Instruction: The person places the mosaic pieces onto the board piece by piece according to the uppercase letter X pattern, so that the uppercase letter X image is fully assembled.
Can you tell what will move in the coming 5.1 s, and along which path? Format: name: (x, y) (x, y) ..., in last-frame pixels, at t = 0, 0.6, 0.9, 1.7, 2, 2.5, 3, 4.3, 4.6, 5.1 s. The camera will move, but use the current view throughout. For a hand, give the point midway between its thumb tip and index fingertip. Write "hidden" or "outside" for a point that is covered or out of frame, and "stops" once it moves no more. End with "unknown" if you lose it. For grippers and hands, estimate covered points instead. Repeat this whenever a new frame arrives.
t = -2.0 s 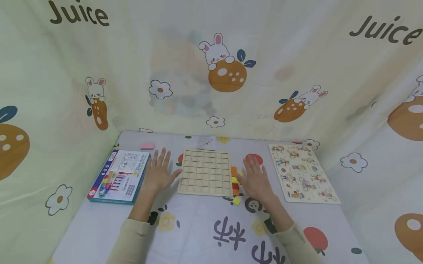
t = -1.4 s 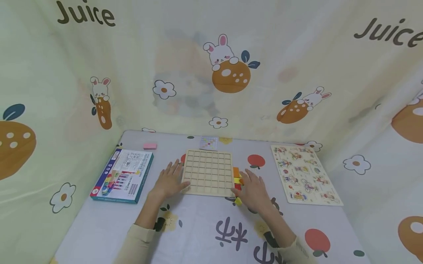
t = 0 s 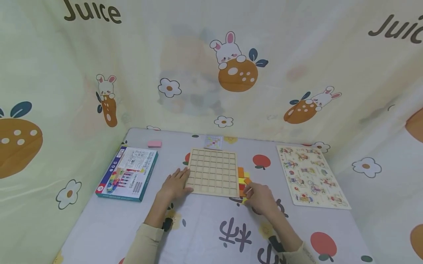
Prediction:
yellow square tile: (245, 199) (236, 183) (231, 176) (213, 164) (209, 161) (203, 158) stops
right hand: (251, 195) (244, 177) (239, 170) (222, 158) (218, 156) (213, 152) (210, 152) (243, 158) (250, 165) (255, 172)

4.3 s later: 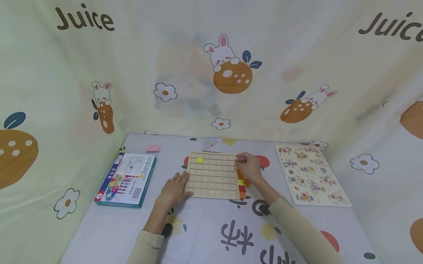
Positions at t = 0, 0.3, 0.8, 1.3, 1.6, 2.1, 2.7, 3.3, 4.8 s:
yellow square tile: hidden hidden (246, 178) (246, 177) (248, 178) (238, 171) (221, 166) (210, 166) (205, 166)
right hand: (242, 159) (249, 166) (254, 173) (253, 172) (253, 173) (245, 165) (230, 160) (219, 159) (232, 161)

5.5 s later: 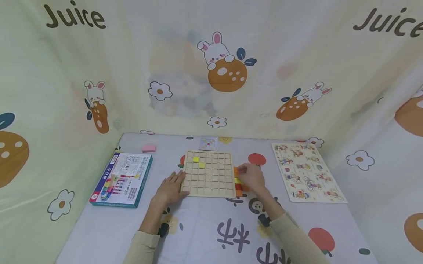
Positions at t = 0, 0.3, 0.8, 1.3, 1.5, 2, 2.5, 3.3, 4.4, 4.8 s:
red square tile: (238, 187) (238, 187) (238, 187) (238, 187) (238, 187) (239, 187) (238, 186) (228, 176) (209, 171) (208, 172)
right hand: (245, 171) (250, 179) (251, 179) (250, 178) (247, 179) (245, 183) (244, 181) (235, 170) (216, 164) (215, 166)

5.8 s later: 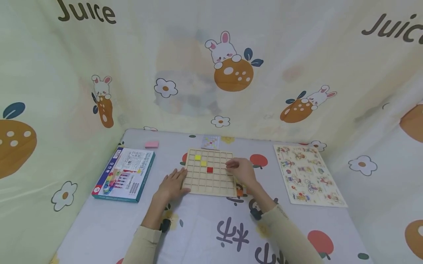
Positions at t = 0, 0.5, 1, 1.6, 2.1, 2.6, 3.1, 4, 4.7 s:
yellow square tile: hidden (246, 185) (245, 184) (246, 183) (240, 178) (229, 176) (219, 175) (216, 177) (216, 177)
right hand: (233, 166) (248, 176) (252, 181) (252, 178) (247, 172) (236, 170) (227, 170) (227, 170) (247, 174)

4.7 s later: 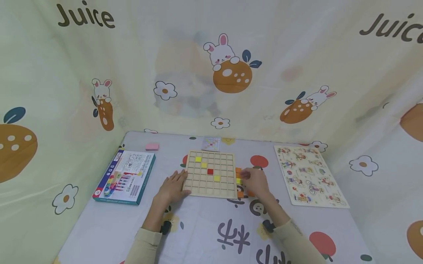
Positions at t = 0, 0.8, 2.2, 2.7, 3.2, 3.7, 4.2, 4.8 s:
yellow square tile: (239, 181) (240, 183) (224, 184) stops
orange square tile: (251, 194) (251, 194) (251, 194) (251, 194) (251, 194) (251, 194) (251, 192) (245, 181)
right hand: (247, 176) (247, 180) (232, 178) (231, 180) (240, 175) (253, 184) (256, 189) (252, 175)

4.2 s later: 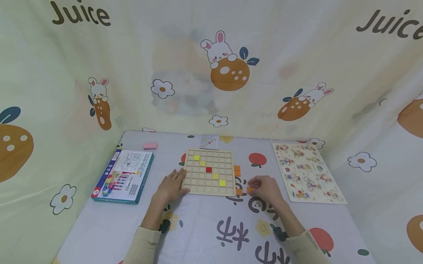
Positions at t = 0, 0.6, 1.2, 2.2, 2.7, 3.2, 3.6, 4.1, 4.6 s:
orange square tile: (250, 190) (244, 179) (231, 166) (222, 158) stops
orange square tile: (237, 168) (237, 168) (237, 168) (237, 168) (237, 168) (237, 168) (237, 168) (237, 167) (225, 164)
right hand: (255, 187) (251, 173) (239, 160) (230, 153) (230, 155) (241, 162) (244, 165) (244, 162) (233, 158)

